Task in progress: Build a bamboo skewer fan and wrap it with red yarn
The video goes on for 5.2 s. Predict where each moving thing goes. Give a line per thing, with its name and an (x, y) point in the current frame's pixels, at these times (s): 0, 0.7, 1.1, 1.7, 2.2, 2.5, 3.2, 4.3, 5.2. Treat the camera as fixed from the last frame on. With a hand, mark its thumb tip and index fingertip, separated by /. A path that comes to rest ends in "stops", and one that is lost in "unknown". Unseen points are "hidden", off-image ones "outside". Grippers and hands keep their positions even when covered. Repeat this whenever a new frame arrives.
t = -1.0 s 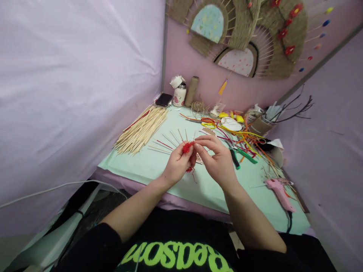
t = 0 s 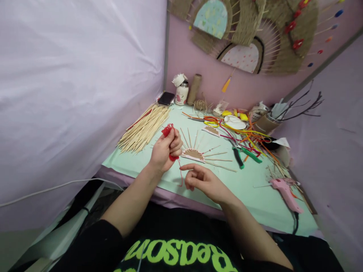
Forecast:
red yarn bundle: (170, 142) (154, 138) (172, 145) (190, 157) (190, 155) (191, 158) (185, 151) (198, 153) (205, 169)
left hand: (177, 126)/(177, 137) (159, 122)/(161, 133) (181, 133)/(178, 142) (200, 144)/(196, 150) (203, 148)/(196, 155) (204, 152)/(197, 162) (182, 136)/(185, 141) (194, 150)/(198, 147) (196, 147)/(200, 148)
right hand: (185, 178)/(180, 171) (178, 170)/(174, 175) (195, 167)/(191, 167) (194, 155)/(198, 160) (198, 153)/(203, 161) (201, 154)/(206, 162) (186, 166)/(194, 149) (213, 156)/(210, 155) (222, 165)/(218, 166)

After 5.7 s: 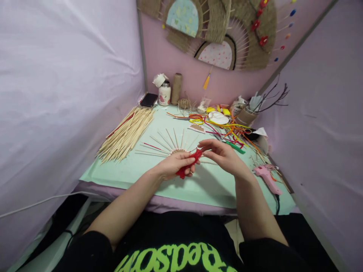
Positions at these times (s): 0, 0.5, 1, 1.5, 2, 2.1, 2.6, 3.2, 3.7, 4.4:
red yarn bundle: (189, 162) (190, 158) (191, 157) (190, 152) (191, 153) (192, 154) (196, 166) (198, 171) (191, 168) (191, 168)
bunch of yellow, orange and red pipe cleaners: (234, 128) (234, 128) (234, 128) (234, 128) (234, 128) (234, 128) (234, 128) (234, 128) (231, 122) (228, 106)
white round disc: (218, 118) (218, 118) (218, 118) (218, 118) (218, 118) (218, 118) (218, 118) (218, 118) (218, 118) (220, 111)
left hand: (199, 159)/(199, 164) (199, 156)/(194, 161) (199, 155)/(194, 162) (194, 154)/(193, 158) (196, 153)/(194, 160) (197, 154)/(194, 161) (195, 162)/(195, 168) (208, 160)/(209, 157) (223, 119)/(221, 111) (217, 102)/(217, 103)
right hand: (203, 152)/(199, 147) (193, 155)/(191, 150) (195, 152)/(193, 151) (194, 150)/(193, 150) (195, 150)/(192, 146) (194, 152)/(191, 147) (200, 162)/(199, 162) (252, 134)/(250, 135) (242, 123)/(242, 125) (242, 114)/(243, 116)

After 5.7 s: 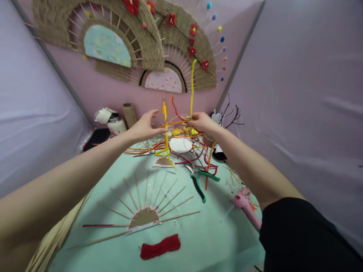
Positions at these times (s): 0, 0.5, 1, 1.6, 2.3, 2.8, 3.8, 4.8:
bunch of yellow, orange and red pipe cleaners: (173, 121) (165, 113) (148, 104) (142, 108) (126, 95) (100, 82) (81, 104) (125, 138)
thin beige string: (180, 119) (169, 125) (157, 115) (154, 118) (143, 106) (121, 88) (148, 119) (170, 131)
black yarn bundle: (219, 155) (219, 155) (218, 154) (233, 140) (221, 156) stops
left hand: (166, 130)/(158, 112) (173, 114)/(173, 115) (156, 99)/(156, 101) (151, 101)/(151, 103) (136, 87)/(135, 89) (104, 60)/(105, 68) (86, 90)/(86, 95) (134, 132)/(133, 131)
right hand: (187, 124)/(185, 122) (180, 123)/(178, 118) (222, 159)/(216, 147) (235, 144)/(232, 134) (163, 146)/(164, 126) (144, 145)/(144, 145) (196, 131)/(200, 135) (203, 127)/(204, 130)

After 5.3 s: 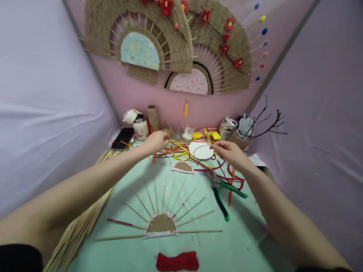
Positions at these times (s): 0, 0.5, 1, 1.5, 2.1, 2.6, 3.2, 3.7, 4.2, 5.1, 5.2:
thin beige string: (192, 142) (190, 179) (177, 157) (149, 143) (137, 144) (141, 142) (161, 161) (176, 172) (131, 185) (124, 182) (125, 181)
white round disc: (201, 150) (201, 150) (201, 150) (201, 150) (201, 150) (201, 150) (201, 150) (201, 150) (201, 150) (200, 144) (198, 143)
left hand: (173, 144)/(171, 144) (189, 168)/(192, 173) (145, 139)/(148, 142) (106, 115)/(110, 117) (98, 122)/(99, 123) (107, 123)/(109, 125) (163, 157)/(164, 162) (144, 181)/(145, 183) (128, 183)/(127, 184) (122, 181)/(123, 182) (122, 181)/(123, 182)
right hand: (210, 144)/(211, 149) (191, 188)/(187, 185) (205, 164)/(204, 167) (188, 147)/(190, 145) (182, 117)/(181, 122) (185, 99)/(182, 103) (161, 140)/(159, 153) (214, 161)/(217, 162) (260, 194)/(259, 194) (188, 156)/(189, 151) (184, 155)/(185, 151)

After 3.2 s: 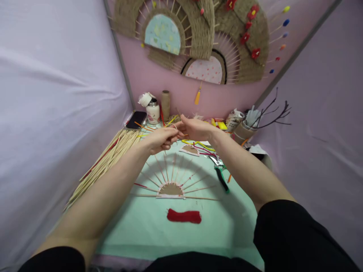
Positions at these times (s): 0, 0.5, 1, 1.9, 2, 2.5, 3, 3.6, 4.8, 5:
orange and yellow scissors: (180, 138) (180, 138) (180, 138) (180, 138) (180, 138) (184, 134) (200, 118) (236, 136) (158, 158) (163, 158)
thin beige string: (177, 134) (189, 145) (151, 151) (146, 147) (146, 147) (146, 147) (148, 148) (153, 151) hidden hidden
white round disc: (207, 137) (207, 137) (207, 137) (207, 130) (206, 129) (207, 133) (209, 137) stops
left hand: (179, 131)/(180, 135) (162, 148)/(163, 150) (149, 149)/(149, 149) (144, 146)/(144, 148) (144, 146)/(144, 148) (143, 148)/(144, 149) (146, 149)/(147, 150) (152, 150)/(154, 151) (166, 154)/(163, 160) (170, 159)/(167, 162)
right hand: (177, 117)/(175, 128) (222, 139)/(224, 142) (258, 172)/(257, 173) (195, 140)/(196, 137) (191, 139)/(192, 136) (194, 135)/(193, 130) (198, 122)/(203, 110) (236, 127)/(234, 139) (178, 163)/(173, 155) (173, 156)/(171, 152)

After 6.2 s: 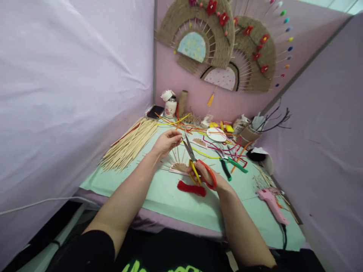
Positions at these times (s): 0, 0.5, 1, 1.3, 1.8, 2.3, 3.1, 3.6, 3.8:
orange and yellow scissors: (194, 161) (196, 159) (196, 158) (197, 159) (196, 159) (195, 158) (216, 143) (187, 129) (190, 120)
thin beige string: (183, 136) (187, 140) (187, 141) (187, 141) (188, 143) (188, 142) (171, 130) stops
left hand: (184, 136)/(180, 135) (188, 143)/(185, 139) (188, 142)/(187, 141) (188, 142)/(186, 142) (188, 142)/(186, 142) (188, 141)/(185, 141) (172, 126)/(169, 128) stops
right hand: (193, 160)/(190, 172) (195, 158)/(192, 169) (194, 158)/(194, 170) (195, 158)/(194, 170) (196, 157)/(195, 171) (195, 159)/(193, 170) (206, 142)/(213, 150) (183, 131)/(188, 130) (187, 122)/(191, 120)

